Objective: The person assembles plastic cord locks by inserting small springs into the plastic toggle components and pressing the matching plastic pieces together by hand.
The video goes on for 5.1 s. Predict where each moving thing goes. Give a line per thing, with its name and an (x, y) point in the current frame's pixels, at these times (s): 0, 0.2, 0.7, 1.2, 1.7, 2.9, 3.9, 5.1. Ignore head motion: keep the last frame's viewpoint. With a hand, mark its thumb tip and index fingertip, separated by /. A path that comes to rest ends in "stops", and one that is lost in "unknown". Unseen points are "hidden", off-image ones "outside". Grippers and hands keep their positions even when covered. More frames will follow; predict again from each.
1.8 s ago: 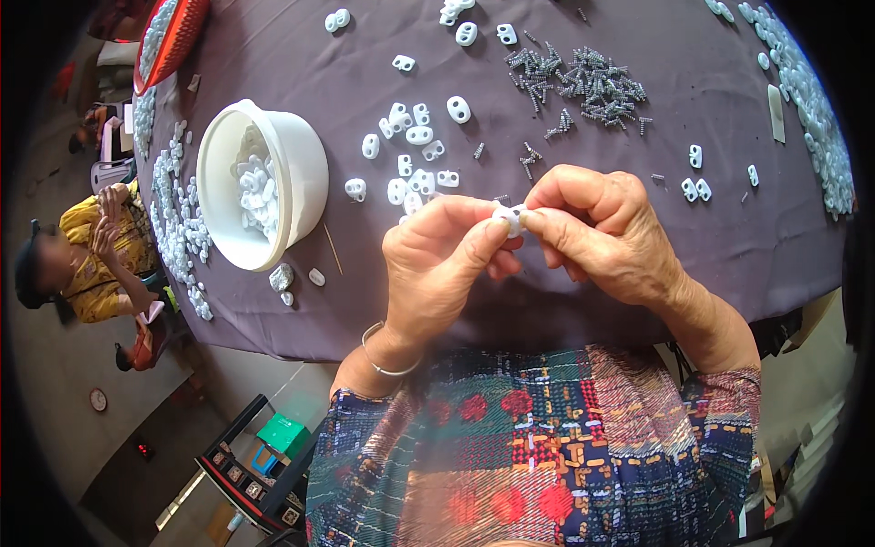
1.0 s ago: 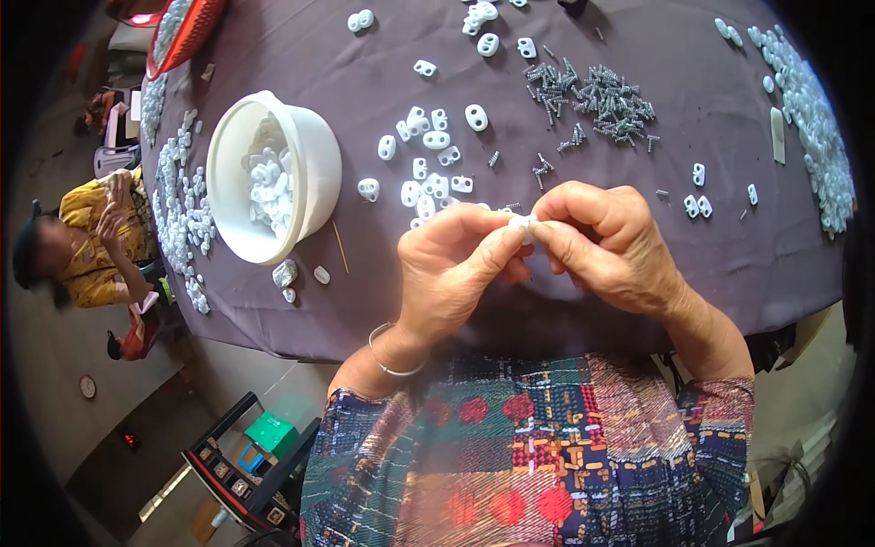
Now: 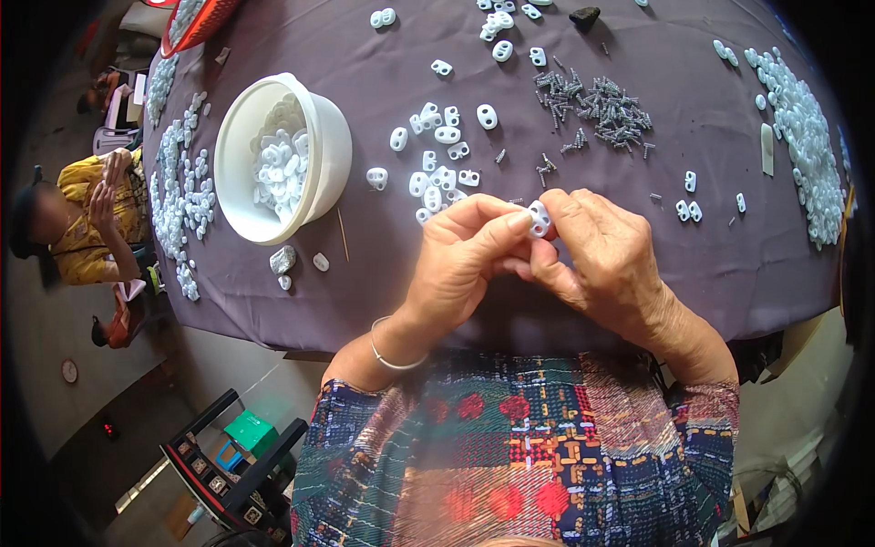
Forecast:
white oval cord lock housing: (537, 219) (540, 222) (539, 238) (535, 244) (532, 245) (511, 250) stops
white cord lock plunger: (544, 216) (547, 219) hidden hidden hidden (536, 205) (561, 173) (565, 168)
left hand: (513, 217)/(525, 215) (517, 220)/(527, 219) (526, 237)/(532, 233) (525, 241)/(530, 240) (522, 241)/(525, 238) (515, 206)/(507, 194) (483, 150)/(475, 141) (510, 198)/(504, 187)
right hand: (543, 241)/(554, 209) (547, 243)/(558, 212) (549, 253)/(550, 223) (541, 261)/(545, 228) (539, 263)/(541, 233) (553, 211)/(545, 193) (575, 178)/(577, 175) (579, 175)/(582, 170)

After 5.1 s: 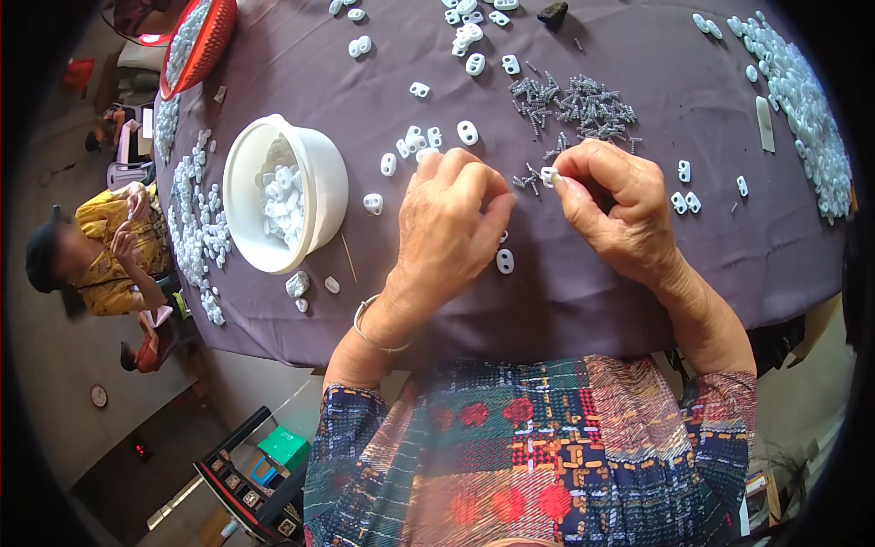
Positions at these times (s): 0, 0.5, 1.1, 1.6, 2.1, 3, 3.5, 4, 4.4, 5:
white cord lock plunger: (548, 175) (540, 193) (534, 213) (532, 219) (529, 224) (525, 223) (529, 211) stops
small metal spring: hidden (504, 201) (522, 224) (522, 226) (522, 230) (519, 225) (520, 219) stops
left hand: (503, 209)/(495, 200) (496, 207)/(481, 183) (513, 230)/(502, 197) (514, 232)/(503, 200) (516, 236)/(505, 203) (517, 229)/(507, 207) (510, 224)/(501, 194) (516, 226)/(515, 219) (520, 219)/(518, 222) (521, 235)/(511, 213)
right hand: (564, 181)/(566, 175) (558, 196)/(560, 191) (550, 217)/(555, 212) (549, 221)/(553, 216) (546, 227)/(550, 220) (541, 226)/(542, 222) (541, 218)/(542, 221) stops

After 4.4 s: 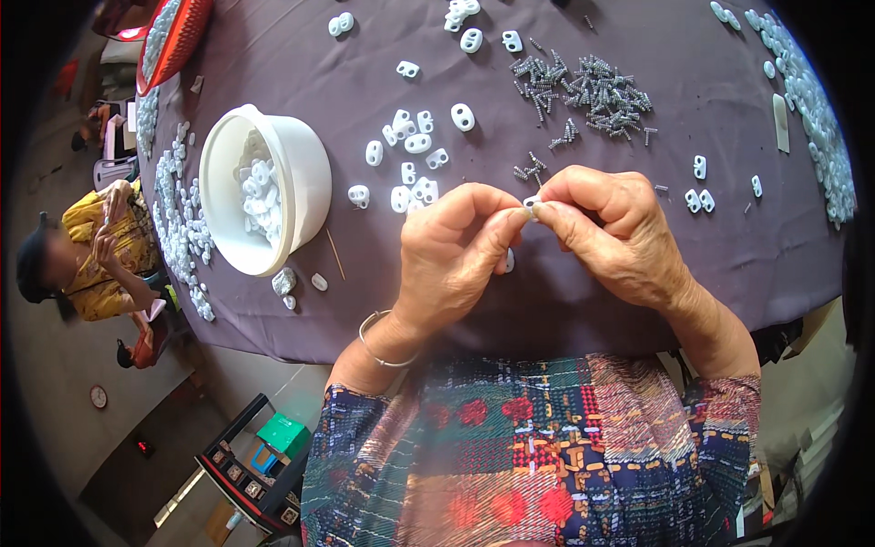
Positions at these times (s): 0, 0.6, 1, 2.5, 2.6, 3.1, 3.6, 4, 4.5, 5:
white oval cord lock housing: (507, 260) (507, 260) (507, 260) (507, 260) (507, 260) (521, 262) (467, 220) (467, 217) (473, 221) (476, 226)
white cord lock plunger: (532, 205) (531, 203) (529, 204) hidden (528, 186) (536, 195) (532, 215) (495, 196) (500, 205) (490, 216)
small metal spring: (520, 214) (517, 212) hidden hidden (512, 195) (521, 202) (514, 221) (481, 204) (489, 213) hidden
left hand: (520, 214)/(519, 216) (521, 231)/(510, 206) (519, 217)/(516, 214) (473, 264)/(480, 250) (470, 267)/(460, 252) (516, 266)/(507, 253) (451, 228)/(461, 200) (445, 220)/(459, 203) (452, 223)/(464, 207) (460, 230)/(468, 213)

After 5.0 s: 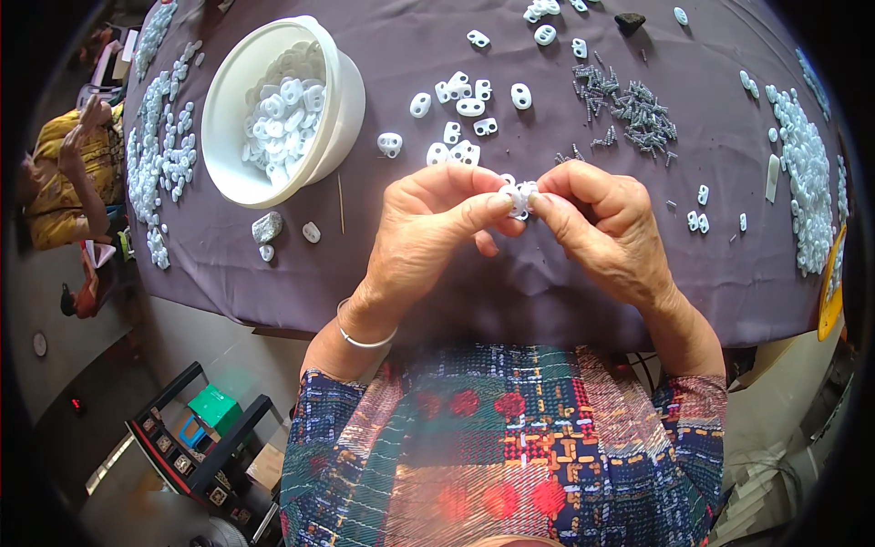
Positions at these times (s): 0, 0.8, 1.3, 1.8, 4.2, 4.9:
white oval cord lock housing: (513, 200) (510, 203) (511, 205) (516, 189) (518, 218) (518, 214)
right hand: (538, 199)/(540, 202) (534, 202)/(535, 213) (530, 202)/(530, 217) (529, 211)/(537, 189) (524, 232)/(544, 230) (523, 229)/(537, 230)

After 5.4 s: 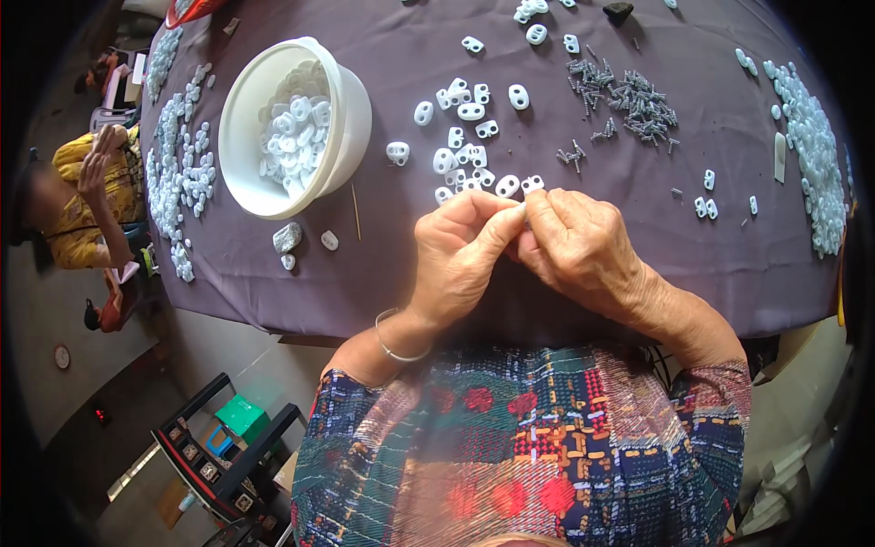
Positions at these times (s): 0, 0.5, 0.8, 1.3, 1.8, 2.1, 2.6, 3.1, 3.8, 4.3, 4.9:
white oval cord lock housing: (524, 210) (523, 205) (527, 208) (504, 208) hidden hidden hidden (472, 240) (484, 250) (485, 253) (502, 205)
white cord lock plunger: hidden (531, 198) (535, 202) (538, 184) (527, 195) (525, 195) (534, 179) (532, 181) (531, 184) (533, 183) (537, 189)
left hand: (519, 219)/(522, 209) (508, 204)/(516, 204) (511, 205)/(518, 208) (494, 194)/(506, 197) (510, 206)/(514, 211) (509, 208)/(511, 209) (505, 240)/(510, 213) (462, 267)/(445, 242) (479, 264)/(474, 246) (480, 261)/(479, 242) (490, 209)/(495, 199)
right hand: (533, 230)/(539, 216) (541, 206)/(538, 195) (538, 197)/(542, 207) (544, 179)/(548, 193) (534, 194)/(534, 202) (533, 196)/(535, 202) (540, 179)/(540, 191) (539, 180)/(544, 188) (537, 185)/(541, 193) (539, 185)/(542, 195) (541, 196)/(544, 200)

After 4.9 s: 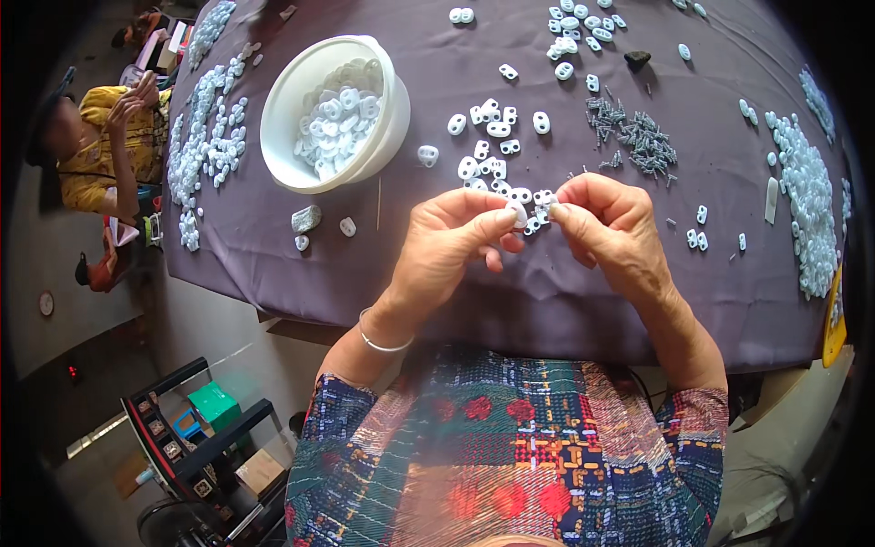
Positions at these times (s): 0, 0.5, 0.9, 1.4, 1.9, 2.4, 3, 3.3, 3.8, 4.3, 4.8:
white oval cord lock housing: (515, 213) (515, 217) (514, 216) (518, 219) (519, 220) (519, 224) (520, 226) (519, 229) (521, 230) (521, 231) (524, 224)
white cord lock plunger: (548, 202) (543, 209) (541, 205) (534, 213) (532, 214) (532, 219) stops
left hand: (505, 215)/(510, 208) (506, 216)/(513, 210) (500, 214)/(510, 208) (506, 219)/(511, 210) (510, 219)/(512, 211) (515, 225)/(515, 216) (514, 231)/(515, 219) (514, 233)/(515, 222) (515, 234)/(516, 222) (515, 235)/(516, 223) (518, 228)/(517, 218)
right hand: (552, 208)/(554, 213) (548, 207)/(550, 213) (550, 208)/(548, 218) (543, 216)/(543, 222) (541, 218)/(540, 223) (544, 220)/(543, 224) (541, 221)/(546, 227) (538, 227)/(544, 231) (539, 226)/(544, 235) (540, 227)/(546, 234) (541, 225)/(546, 227)

